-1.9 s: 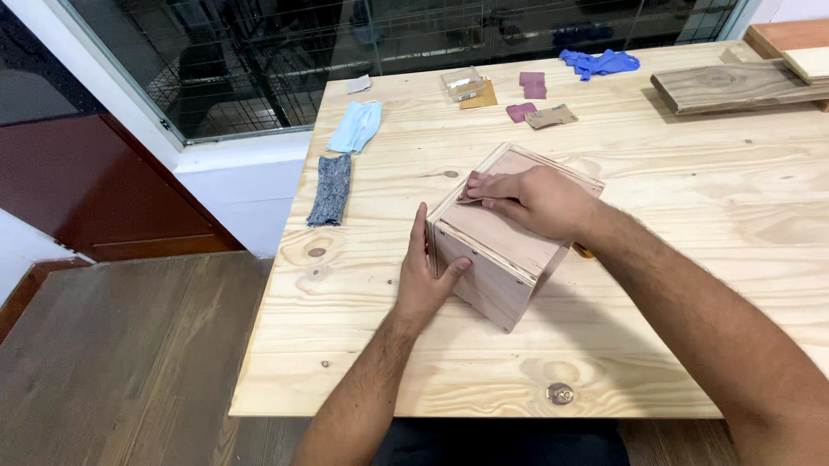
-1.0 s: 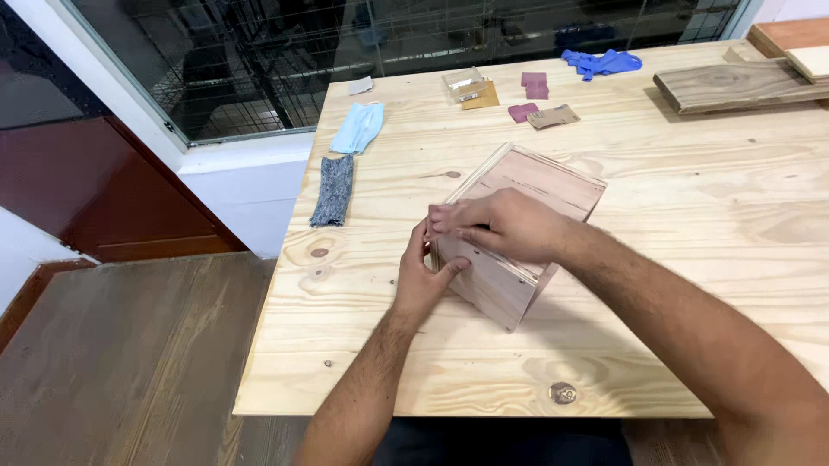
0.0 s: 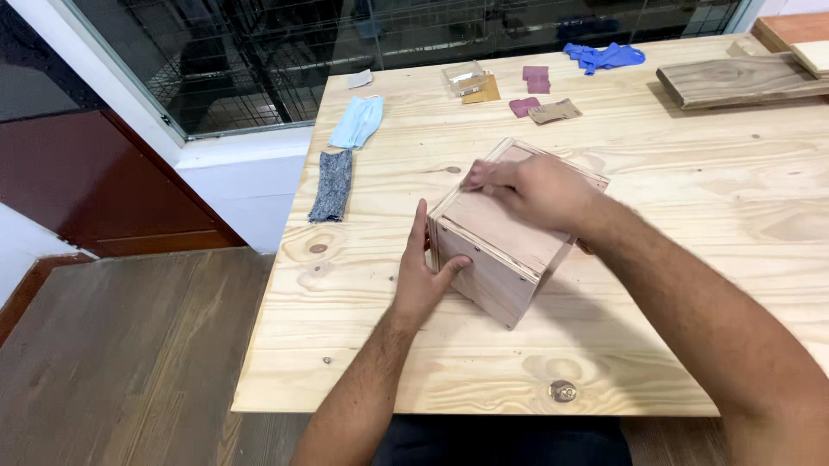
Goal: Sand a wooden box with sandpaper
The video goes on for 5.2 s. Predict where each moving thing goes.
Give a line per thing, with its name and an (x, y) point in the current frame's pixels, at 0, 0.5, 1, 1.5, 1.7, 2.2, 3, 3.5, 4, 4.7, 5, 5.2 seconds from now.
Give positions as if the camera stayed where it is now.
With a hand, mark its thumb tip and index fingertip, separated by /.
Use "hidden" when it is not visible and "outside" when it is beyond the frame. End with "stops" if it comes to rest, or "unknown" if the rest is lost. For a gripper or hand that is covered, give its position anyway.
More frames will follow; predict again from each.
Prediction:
maroon sandpaper piece: (477, 176) (484, 170) (493, 158) (486, 171) (485, 214) (476, 224) (537, 171) (503, 158) (487, 179) (519, 183) (542, 202) (547, 217)
left hand: (472, 259)/(418, 199) (473, 259)/(441, 207) (476, 264)/(446, 209) (474, 263)/(446, 212) (476, 263)/(447, 211) (475, 264)/(445, 212) (478, 262)/(447, 211) (488, 266)/(452, 214) stops
right hand: (481, 192)/(465, 184) (494, 189)/(474, 177) (500, 166)/(484, 156) (497, 182)/(474, 172) (500, 228)/(473, 218) (486, 239)/(462, 230) (560, 187)/(542, 167) (512, 172)/(491, 161) (497, 184)/(483, 180) (532, 195)/(516, 182) (563, 214)/(541, 199) (563, 233)/(540, 215)

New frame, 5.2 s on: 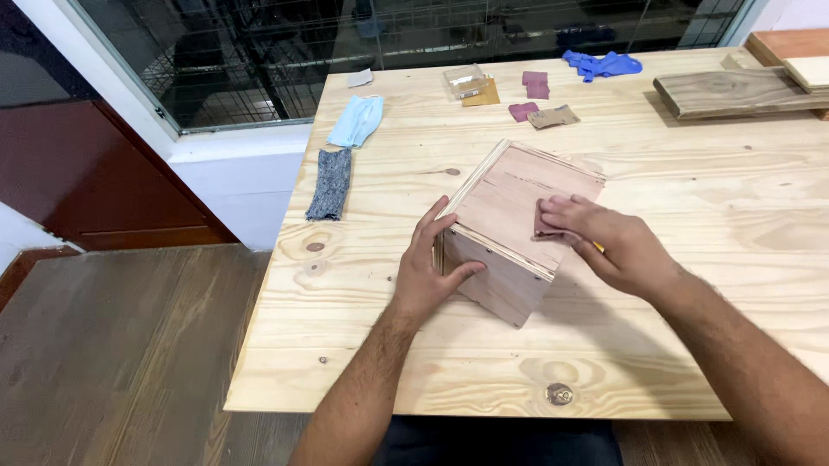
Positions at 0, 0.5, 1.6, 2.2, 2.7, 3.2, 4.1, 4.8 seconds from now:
maroon sandpaper piece: (548, 220) (573, 200) (550, 236) (565, 225) (573, 214) (555, 239) (528, 252) (514, 223)
right hand: (563, 237)/(541, 218) (587, 211)/(568, 194) (562, 249)/(542, 234) (577, 239)/(558, 222) (586, 232)/(572, 213) (565, 261)/(549, 239) (544, 269)/(521, 254) (530, 239)/(510, 227)

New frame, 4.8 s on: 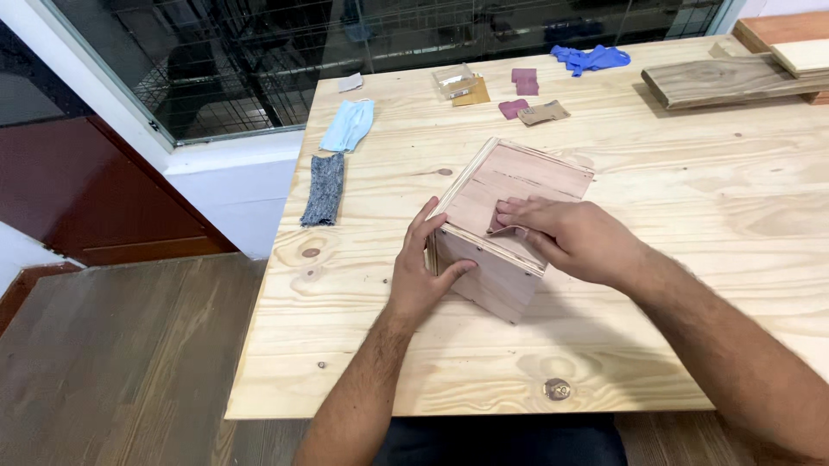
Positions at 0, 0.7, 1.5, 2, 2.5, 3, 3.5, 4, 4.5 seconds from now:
maroon sandpaper piece: (503, 220) (450, 230) (442, 223) (450, 217) (488, 188) (463, 192) (446, 216) (436, 222) (436, 230)
left hand: (477, 265)/(443, 215) (479, 269)/(430, 203) (480, 267)/(430, 199) (478, 268)/(417, 200) (477, 266)/(420, 200) (477, 267)/(422, 201) (476, 268)/(412, 201) stops
right hand: (519, 235)/(499, 224) (467, 243)/(445, 236) (453, 234)/(432, 230) (463, 229)/(442, 224) (501, 197)/(487, 189) (473, 198)/(455, 194) (458, 222)/(440, 218) (449, 230)/(430, 227) (449, 238)/(431, 242)

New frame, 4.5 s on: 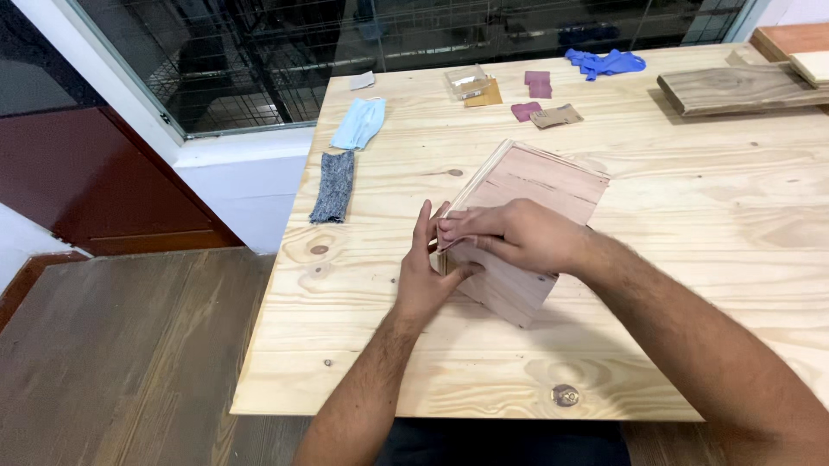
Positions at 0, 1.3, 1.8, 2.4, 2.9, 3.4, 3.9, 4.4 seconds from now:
maroon sandpaper piece: (449, 232) (456, 219) (488, 179) (463, 229) (479, 199) (531, 223) (521, 160) (488, 171)
left hand: (487, 270)/(424, 199) (487, 271)/(427, 200) (487, 271)/(428, 200) (486, 270)/(431, 201) (486, 271)/(431, 201) (485, 268)/(457, 212) stops
right hand: (462, 240)/(444, 243) (466, 231)/(445, 228) (499, 188)/(488, 178) (481, 236)/(457, 232) (497, 206)/(472, 195) (551, 240)/(525, 229) (536, 173)/(522, 159) (503, 183)/(486, 170)

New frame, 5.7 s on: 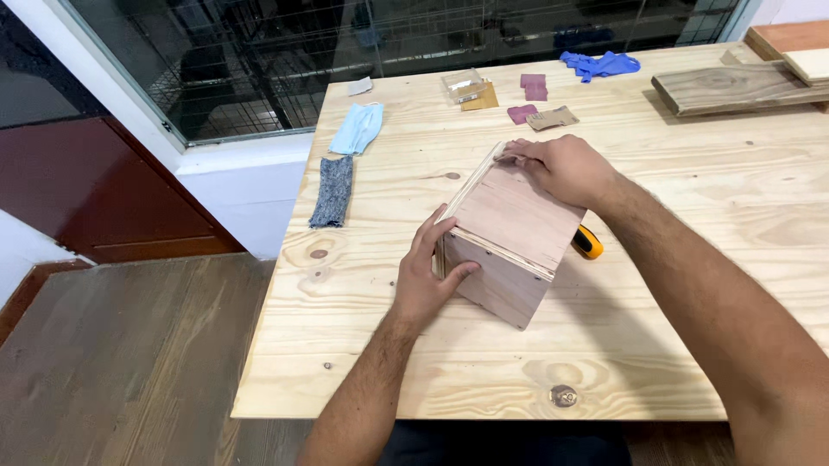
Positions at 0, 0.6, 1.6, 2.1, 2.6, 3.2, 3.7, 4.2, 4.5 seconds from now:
maroon sandpaper piece: (506, 154) (505, 148) (503, 157) (506, 151) (506, 149) (509, 149) (527, 215) (538, 226) (527, 257)
left hand: (479, 266)/(452, 219) (480, 265)/(453, 219) (480, 267)/(452, 219) (479, 265)/(452, 219) (524, 313)/(483, 230) (470, 258)/(462, 210) (466, 257)/(463, 215) (475, 264)/(464, 217) (491, 281)/(465, 219)
right hand: (521, 162)/(506, 149) (521, 154)/(507, 140) (510, 164)/(496, 150) (517, 157)/(510, 146) (514, 155)/(509, 144) (520, 157)/(514, 147) (534, 226)/(517, 217) (547, 245)/(530, 221) (528, 275)/(513, 252)

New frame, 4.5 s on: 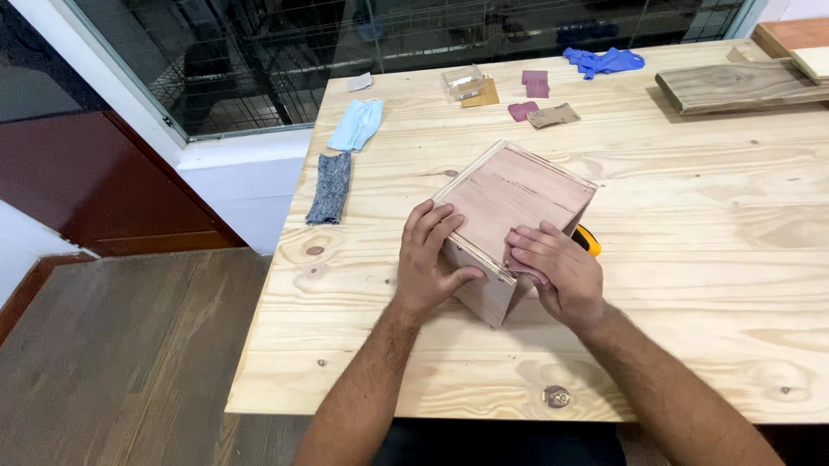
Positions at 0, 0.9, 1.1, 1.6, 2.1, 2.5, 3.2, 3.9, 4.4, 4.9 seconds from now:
maroon sandpaper piece: (522, 258) (521, 263) (575, 211) (582, 214) (577, 217) (570, 226) (543, 259) (547, 260) (581, 220) (629, 199)
right hand: (523, 276)/(509, 252) (529, 278)/(517, 250) (572, 231)/(568, 198) (577, 221)/(575, 202) (574, 227)/(573, 205) (572, 246)/(566, 219) (547, 271)/(539, 243) (544, 282)/(535, 254) (576, 239)/(575, 214) (641, 205)/(627, 201)

